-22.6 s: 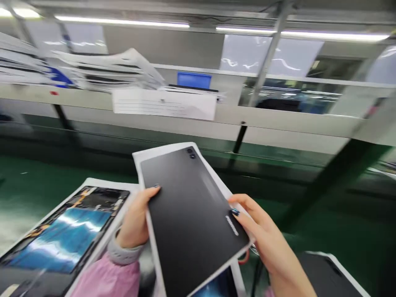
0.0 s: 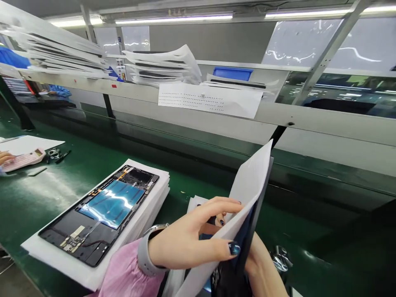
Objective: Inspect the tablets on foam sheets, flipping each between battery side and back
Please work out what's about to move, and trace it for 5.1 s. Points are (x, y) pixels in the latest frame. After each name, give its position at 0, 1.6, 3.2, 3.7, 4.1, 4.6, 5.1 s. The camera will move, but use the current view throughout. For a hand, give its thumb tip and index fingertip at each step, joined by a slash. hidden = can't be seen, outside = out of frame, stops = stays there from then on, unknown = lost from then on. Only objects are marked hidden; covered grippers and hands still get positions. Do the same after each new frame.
dark grey tablet: (249, 231) (224, 258) (212, 247) (222, 197) (224, 202) (228, 209) (216, 208)
white foam sheet: (238, 202) (268, 218) (294, 269) (215, 246) (209, 213) (176, 239) (168, 235)
left hand: (238, 254)/(248, 212) (206, 229)/(222, 207) (210, 209)/(216, 200) (191, 174)/(205, 173) (189, 169)/(209, 173) (189, 176)/(204, 175) (185, 169)/(202, 169)
right hand: (224, 212)/(227, 221) outside/(288, 245) unknown

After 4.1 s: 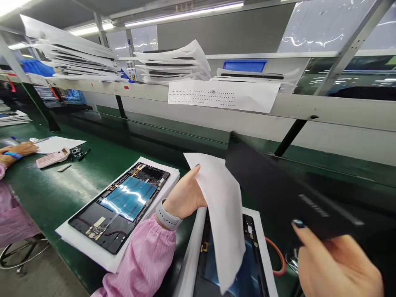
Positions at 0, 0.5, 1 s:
dark grey tablet: (237, 201) (241, 208) (229, 206)
white foam sheet: (222, 210) (189, 234) (181, 230)
left hand: (200, 166)/(221, 171) (200, 173)/(216, 173) (196, 167)/(213, 166)

